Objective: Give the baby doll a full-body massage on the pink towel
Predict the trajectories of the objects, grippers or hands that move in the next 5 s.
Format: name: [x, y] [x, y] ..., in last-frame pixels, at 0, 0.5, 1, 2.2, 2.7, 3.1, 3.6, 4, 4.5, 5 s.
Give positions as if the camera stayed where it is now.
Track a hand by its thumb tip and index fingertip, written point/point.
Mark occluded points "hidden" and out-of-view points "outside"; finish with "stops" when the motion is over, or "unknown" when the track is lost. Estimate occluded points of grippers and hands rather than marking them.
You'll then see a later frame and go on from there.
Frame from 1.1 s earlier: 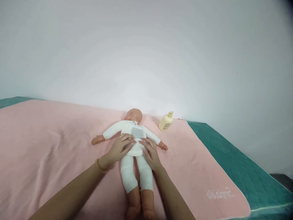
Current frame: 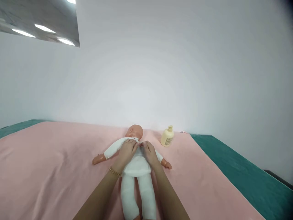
left hand: [139, 143]/[139, 147] [138, 148]/[138, 150] [137, 148]/[138, 145] [136, 148]/[136, 147] [136, 148]/[136, 142] [135, 148]/[136, 144] [135, 148]/[136, 143] [137, 163]/[136, 164] [139, 176]/[138, 174] [137, 178]/[139, 174]
right hand: [144, 142]/[139, 147] [140, 146]/[137, 150] [141, 148]/[137, 146] [138, 147]/[135, 146] [137, 148]/[136, 142] [136, 149]/[134, 144] [137, 149]/[136, 142] [148, 159]/[145, 165] [143, 165]/[144, 174] [141, 165]/[140, 173]

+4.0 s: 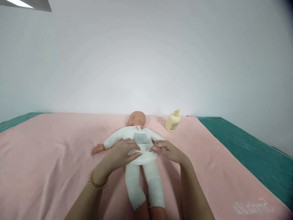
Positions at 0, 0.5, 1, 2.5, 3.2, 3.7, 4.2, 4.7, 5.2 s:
left hand: [141, 152]/[140, 153] [143, 166]/[143, 163] [142, 168]/[144, 163] [139, 150]/[139, 151] [139, 151]/[139, 153] [138, 151]/[139, 150] [134, 136]/[136, 135] [137, 137]/[138, 136] [135, 136]/[137, 132]
right hand: [153, 148]/[150, 153] [147, 154]/[149, 163] [146, 153]/[144, 161] [145, 146]/[144, 155] [144, 146]/[144, 154] [142, 146]/[143, 153] [147, 136]/[142, 135] [146, 136]/[138, 137] [144, 134]/[139, 133]

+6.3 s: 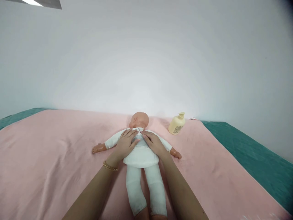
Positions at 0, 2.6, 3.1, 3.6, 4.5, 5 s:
left hand: [139, 139]/[139, 132] [138, 174]/[142, 163] [140, 167]/[142, 161] [139, 159]/[141, 155] [140, 143]/[140, 137] [141, 144]/[140, 137]
right hand: [143, 136]/[139, 132] [152, 163]/[146, 168] unknown

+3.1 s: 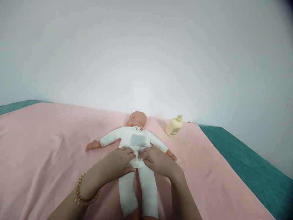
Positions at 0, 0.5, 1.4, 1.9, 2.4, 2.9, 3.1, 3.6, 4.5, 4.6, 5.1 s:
left hand: [134, 167]/[136, 161] [134, 159]/[136, 155] [136, 143]/[137, 136] [137, 144]/[137, 137] [134, 141]/[137, 134] [135, 141]/[137, 137] [135, 141]/[137, 135] [134, 140]/[136, 134] stops

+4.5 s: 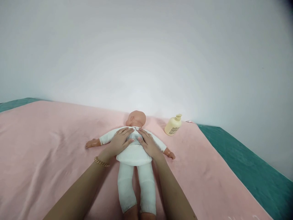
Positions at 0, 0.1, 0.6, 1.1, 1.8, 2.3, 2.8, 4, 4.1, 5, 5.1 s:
left hand: [133, 139]/[135, 131] [134, 139]/[135, 131] [134, 139]/[135, 131] [133, 138]/[135, 130] [135, 183]/[140, 168] [135, 183]/[142, 172] unknown
right hand: [138, 137]/[136, 130] [138, 137]/[136, 130] [138, 137]/[136, 131] [139, 137]/[138, 130] [153, 168]/[136, 165] [150, 166]/[139, 167] [148, 165]/[135, 165] [144, 158]/[140, 163] [143, 156]/[138, 158] [140, 145]/[139, 151] [141, 140]/[139, 145]

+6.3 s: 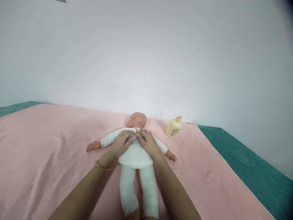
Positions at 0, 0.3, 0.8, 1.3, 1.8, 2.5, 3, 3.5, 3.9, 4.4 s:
left hand: [134, 138]/[137, 135] [135, 139]/[137, 136] [135, 139]/[137, 136] [135, 140]/[137, 135] [136, 140]/[137, 134] [135, 140]/[136, 134] [145, 161]/[141, 166] unknown
right hand: [137, 135]/[135, 134] [137, 136]/[133, 136] [137, 137]/[133, 135] [136, 138]/[134, 133] [136, 138]/[134, 132] [138, 138]/[136, 131] [144, 158]/[147, 167] [144, 162]/[149, 170] [143, 159]/[149, 168] [142, 154]/[147, 164]

